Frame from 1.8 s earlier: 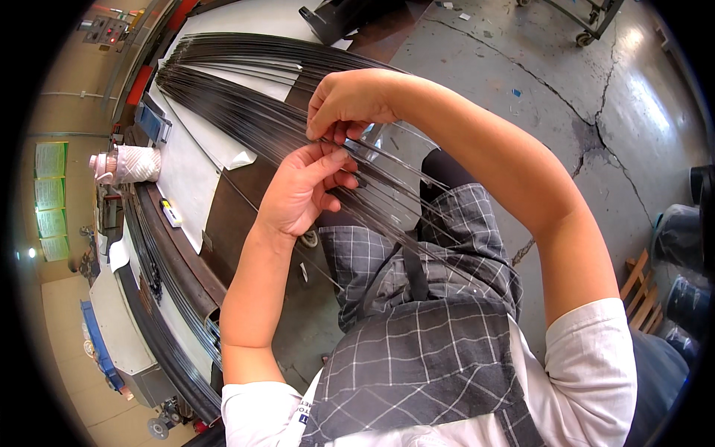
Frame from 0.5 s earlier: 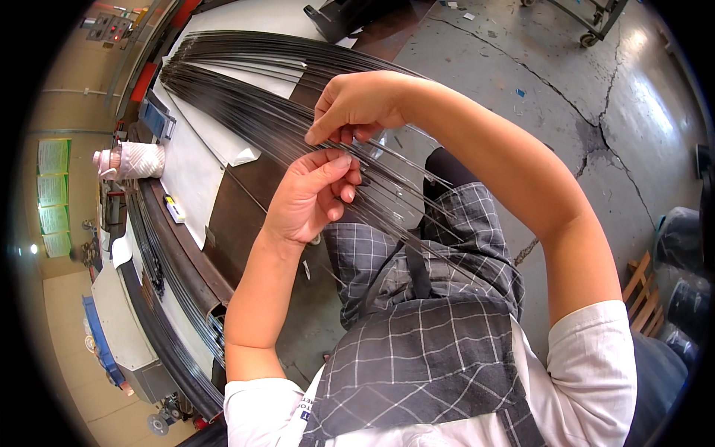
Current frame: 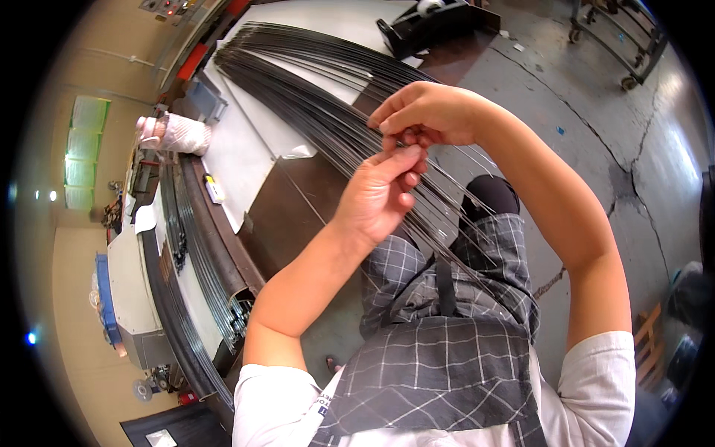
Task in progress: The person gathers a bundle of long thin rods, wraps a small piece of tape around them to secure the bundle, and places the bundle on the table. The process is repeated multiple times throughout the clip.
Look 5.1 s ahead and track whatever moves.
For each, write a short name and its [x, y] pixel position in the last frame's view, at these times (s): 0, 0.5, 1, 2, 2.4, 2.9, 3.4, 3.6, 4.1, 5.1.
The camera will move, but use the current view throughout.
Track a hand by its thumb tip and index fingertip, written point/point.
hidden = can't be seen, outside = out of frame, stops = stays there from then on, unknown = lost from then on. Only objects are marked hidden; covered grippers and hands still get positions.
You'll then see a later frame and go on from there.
small bundle of thin dark rods: [382, 134] [423, 97] hidden hidden hidden hidden hidden hidden hidden hidden
small piece of clear tape: hidden hidden hidden [376, 35] [365, 42] [352, 134] [392, 157] [396, 156] hidden hidden
left hand: [412, 148]/[419, 147] [474, 120]/[474, 131] [387, 25]/[387, 24] [377, 35]/[372, 37] [362, 49]/[361, 47] [343, 140]/[346, 135] [384, 154]/[387, 156] [388, 153]/[393, 156] [430, 187]/[430, 187] [437, 173]/[439, 178]
right hand: [385, 129]/[377, 133] [432, 105]/[429, 103] [445, 88]/[463, 83] [421, 12]/[430, 4] [401, 40]/[404, 30] [389, 129]/[384, 124] [381, 130]/[389, 130] [377, 129]/[386, 131] [380, 135]/[390, 139] [373, 129]/[381, 133]

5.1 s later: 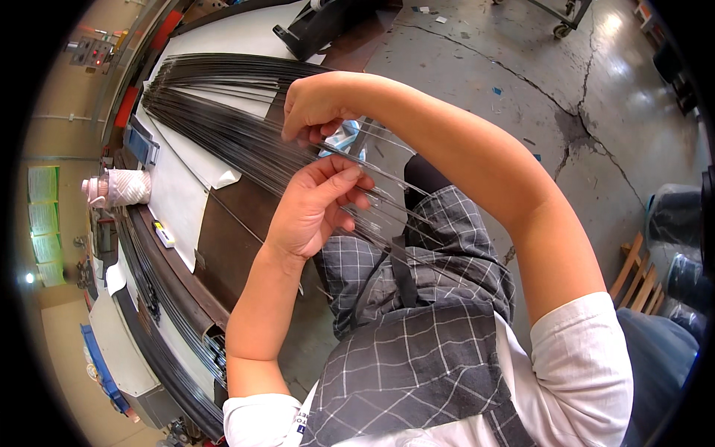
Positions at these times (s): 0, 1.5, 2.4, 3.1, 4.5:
left hand: [352, 167]/[357, 171] [312, 160]/[354, 181] [347, 174]/[351, 181] [353, 158]/[365, 157] [289, 29]/[289, 29]
right hand: [284, 139]/[295, 140] [278, 138]/[292, 137] [277, 139]/[284, 142] [276, 135]/[279, 144] [311, 1]/outside

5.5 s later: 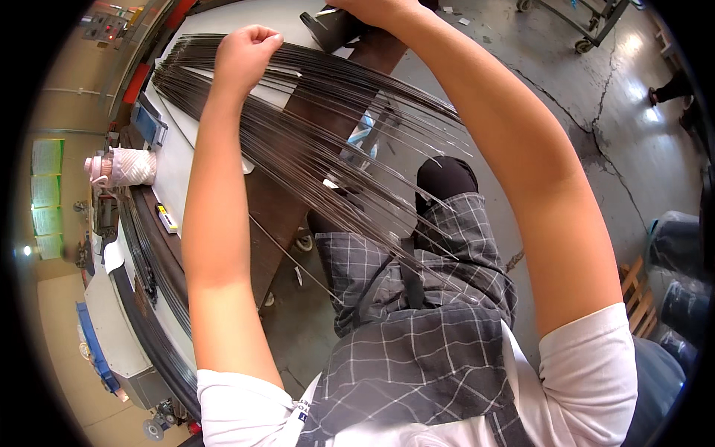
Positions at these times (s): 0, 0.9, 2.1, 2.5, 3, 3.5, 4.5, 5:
small bundle of thin dark rods: hidden [315, 124] [319, 136] [319, 136] [316, 137] [315, 141] [306, 139] [298, 123]
small piece of clear tape: [279, 37] [269, 136] [339, 150] [339, 148] hidden hidden hidden hidden
left hand: [281, 41]/[277, 43] [259, 141]/[264, 134] [335, 153]/[340, 152] [335, 153]/[338, 152] [319, 152]/[339, 153] [322, 158]/[332, 168] [337, 145]/[345, 149] [338, 113]/[341, 120]
right hand: outside [316, 123]/[325, 120] [303, 134]/[309, 132] [301, 135]/[309, 133] [296, 136]/[306, 135] [295, 137]/[305, 134] [298, 131]/[295, 135] [290, 115]/[288, 116]

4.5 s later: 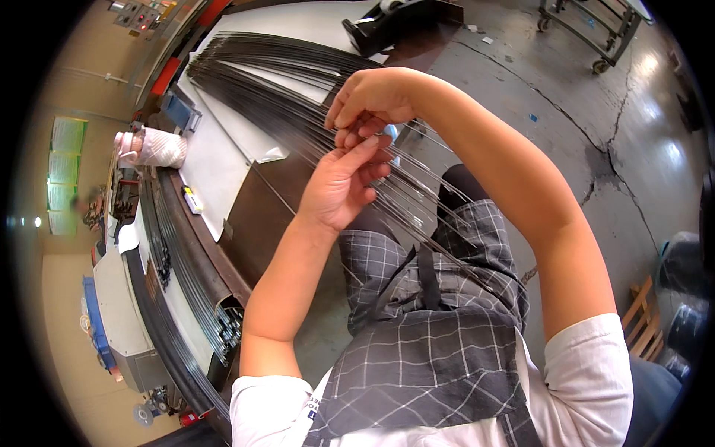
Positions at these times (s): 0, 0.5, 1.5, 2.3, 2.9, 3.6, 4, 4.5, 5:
small bundle of thin dark rods: [344, 131] [339, 115] hidden hidden hidden hidden hidden hidden hidden
small bundle of thin dark rods: hidden hidden hidden hidden hidden [350, 117] [355, 134] stops
small piece of clear tape: hidden hidden [364, 23] [343, 32] [305, 43] [341, 135] [375, 148] stops
left hand: [373, 138]/[380, 143] [378, 107]/[379, 114] [356, 19]/[354, 23] [344, 30]/[338, 33] [306, 41]/[305, 41] [331, 136]/[335, 136] [373, 150]/[377, 153] stops
right hand: [337, 123]/[333, 128] [332, 106]/[329, 109] [384, 13]/[394, 6] [387, 2]/[392, 1] [362, 28]/[370, 22] [351, 116]/[352, 114] [343, 129]/[350, 130] stops

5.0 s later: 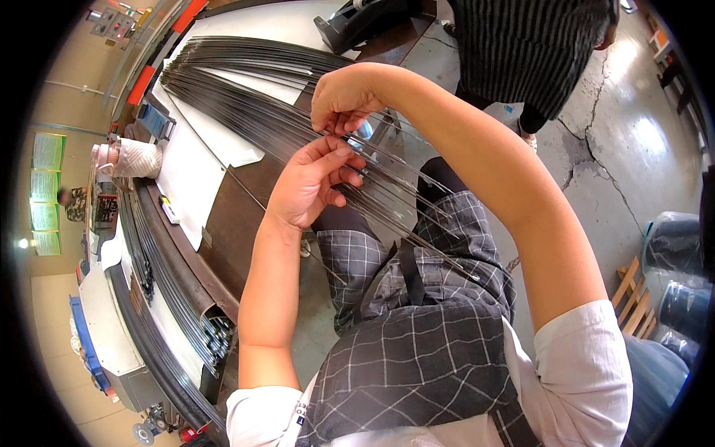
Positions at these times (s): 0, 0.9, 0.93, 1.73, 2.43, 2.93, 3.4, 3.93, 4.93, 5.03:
small bundle of thin dark rods: [330, 133] [330, 131] [327, 132] [318, 137] [313, 137] [316, 136] [316, 125] [349, 96] hidden hidden
left hand: [342, 147]/[347, 150] [340, 148]/[346, 142] [340, 149]/[347, 142] [335, 154]/[342, 160] [338, 150]/[345, 153] [342, 141]/[352, 139] [345, 129]/[347, 139] [323, 110]/[340, 125] [309, 80]/[307, 78] [305, 59]/[305, 56]
right hand: [316, 131]/[324, 129] [312, 128]/[320, 132] [313, 127]/[322, 131] [308, 132]/[316, 130] [305, 130]/[313, 132] [306, 124]/[308, 134] [307, 127]/[311, 128] [361, 103]/[365, 99] [359, 87]/[374, 81] [367, 48]/[380, 47]

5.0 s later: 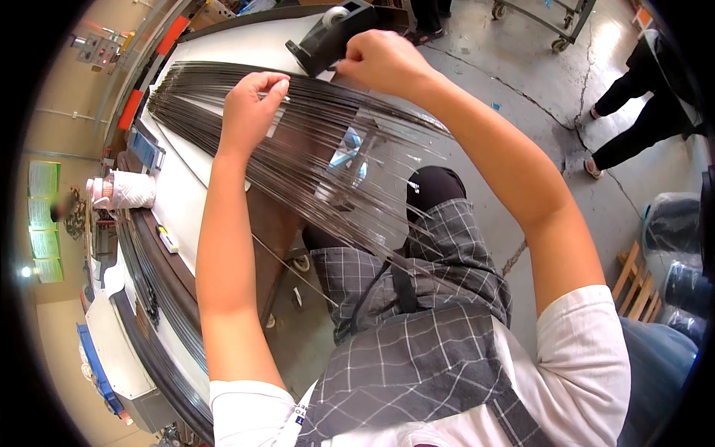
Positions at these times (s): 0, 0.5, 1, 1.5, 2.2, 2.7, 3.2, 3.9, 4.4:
small bundle of thin dark rods: hidden hidden hidden hidden hidden [336, 166] [336, 164] [322, 166] [320, 167]
small piece of clear tape: hidden [309, 38] [298, 42] [293, 53] [279, 185] [306, 239] [323, 220] [342, 179] [342, 179]
left hand: [284, 84]/[285, 80] [305, 41]/[305, 45] [293, 42]/[291, 47] [293, 53]/[292, 57] [273, 187]/[274, 185] [299, 241]/[299, 240] [317, 218]/[319, 217] [340, 182]/[344, 183] [339, 182]/[344, 183]
right hand: [345, 67]/[358, 64] [324, 19]/[329, 11] [327, 18]/[335, 22] [331, 18]/[337, 20] [331, 143]/[335, 145] [348, 161]/[351, 162] [350, 162]/[350, 159] [315, 165]/[327, 165] [315, 167]/[326, 165]

